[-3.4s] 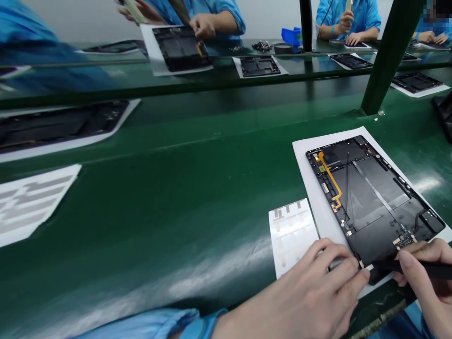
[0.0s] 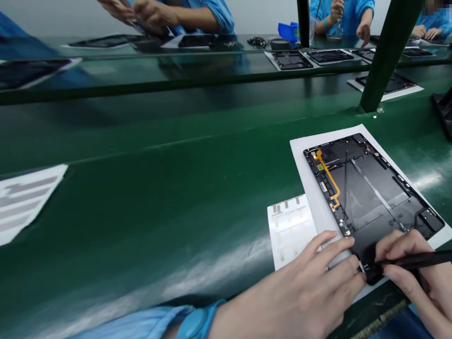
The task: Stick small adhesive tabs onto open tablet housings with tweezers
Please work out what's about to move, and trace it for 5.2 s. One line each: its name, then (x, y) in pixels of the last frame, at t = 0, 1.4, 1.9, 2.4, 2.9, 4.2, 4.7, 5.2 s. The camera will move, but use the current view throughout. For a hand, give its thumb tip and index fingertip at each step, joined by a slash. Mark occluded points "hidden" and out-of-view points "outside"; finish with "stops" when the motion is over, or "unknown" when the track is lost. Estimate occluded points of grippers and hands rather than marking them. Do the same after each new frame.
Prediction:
black tweezers: hidden (432, 242) (423, 247) (423, 246) (423, 246) hidden hidden (359, 179)
open tablet housing on white paper: (371, 198) (371, 198) (371, 198) (371, 198) (371, 198) (364, 189) (199, 101) (110, 93)
left hand: (355, 304)/(365, 284) (352, 296)/(370, 277) (352, 295)/(372, 277) (352, 295)/(372, 277) (350, 297)/(368, 280) (317, 115)/(316, 115) (142, 75)/(125, 67) (280, 245)/(291, 221)

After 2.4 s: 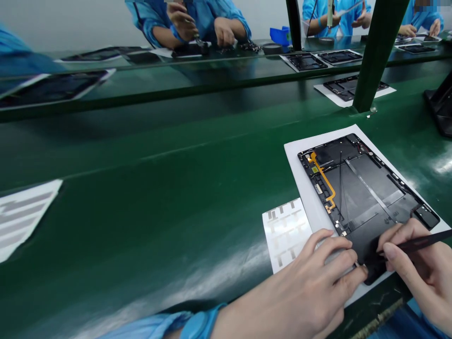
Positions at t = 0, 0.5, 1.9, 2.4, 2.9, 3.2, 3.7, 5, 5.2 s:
black tweezers: (417, 243) (417, 244) hidden hidden (354, 179) hidden hidden hidden hidden
open tablet housing on white paper: (366, 198) (366, 198) (359, 189) (191, 110) (98, 108) stops
open tablet housing on white paper: (350, 89) (350, 89) (350, 89) (350, 89) (350, 89) (314, 91) (308, 96) (361, 197) (361, 197)
small white sheet of adhesive tabs: (287, 234) (287, 234) (287, 234) (287, 234) (287, 234) (287, 234) (287, 234) (306, 250) (307, 250)
left hand: (350, 296)/(369, 276) (348, 297)/(365, 280) (310, 118)/(309, 118) (132, 87)/(116, 80) (277, 249)/(288, 225) (286, 246)/(298, 224) (283, 246)/(297, 224) (291, 241)/(297, 213) (290, 238)/(292, 214)

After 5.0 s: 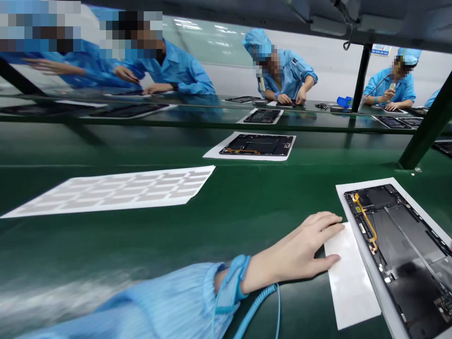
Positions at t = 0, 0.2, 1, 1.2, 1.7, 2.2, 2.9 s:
black tweezers: hidden hidden (345, 213) (344, 212) (341, 211) outside outside
small white sheet of adhesive tabs: (351, 273) (351, 275) (350, 282) (350, 286) (353, 291) (350, 262) (350, 262)
small adhesive tab: hidden hidden (328, 237) (328, 237) (329, 240) (401, 287) (409, 317)
left hand: (339, 260)/(347, 237) (337, 258)/(342, 237) (340, 283)/(325, 262) (339, 280)/(326, 262) (341, 278)/(336, 253) (365, 305)/(368, 309) outside

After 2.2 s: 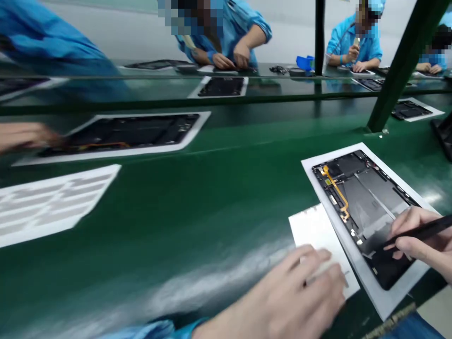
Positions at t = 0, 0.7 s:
black tweezers: (420, 232) (425, 272)
small adhesive tab: (370, 254) (379, 274)
left hand: (334, 285)/(340, 282) (384, 305)/(377, 296)
right hand: (388, 239)/(396, 247) (405, 259)/(411, 280)

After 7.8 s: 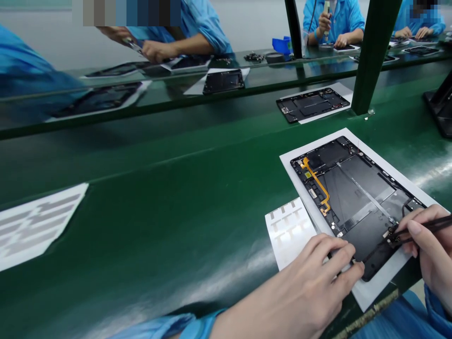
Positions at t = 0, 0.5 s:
black tweezers: (425, 228) (429, 218)
left hand: (348, 285)/(362, 275) (351, 284)/(356, 285)
right hand: (410, 225)/(408, 231) (402, 219)/(398, 227)

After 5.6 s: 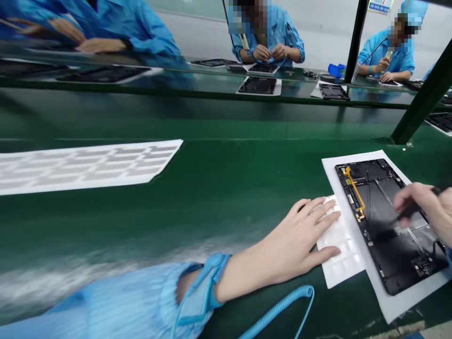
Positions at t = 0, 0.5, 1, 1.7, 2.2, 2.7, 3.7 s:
black tweezers: (420, 202) (377, 181) (362, 205) (359, 207) (359, 208) (369, 205) (436, 289)
small white sheet of adhesive tabs: (339, 243) (305, 223) (327, 217) (326, 219) stops
small adhesive tab: hidden hidden hidden (346, 243) (346, 244) (353, 255) (386, 283)
left hand: (338, 251)/(340, 215) (321, 227)/(310, 239) (322, 244)/(340, 246) (324, 253)/(348, 254) (323, 256)/(345, 254) (323, 251)/(339, 262) (373, 275)/(379, 291)
right hand: (408, 184)/(397, 212) (360, 178)/(359, 194) (346, 208)/(350, 223) (342, 210)/(348, 222) (341, 211)/(348, 224) (351, 213)/(363, 232) (417, 272)/(425, 285)

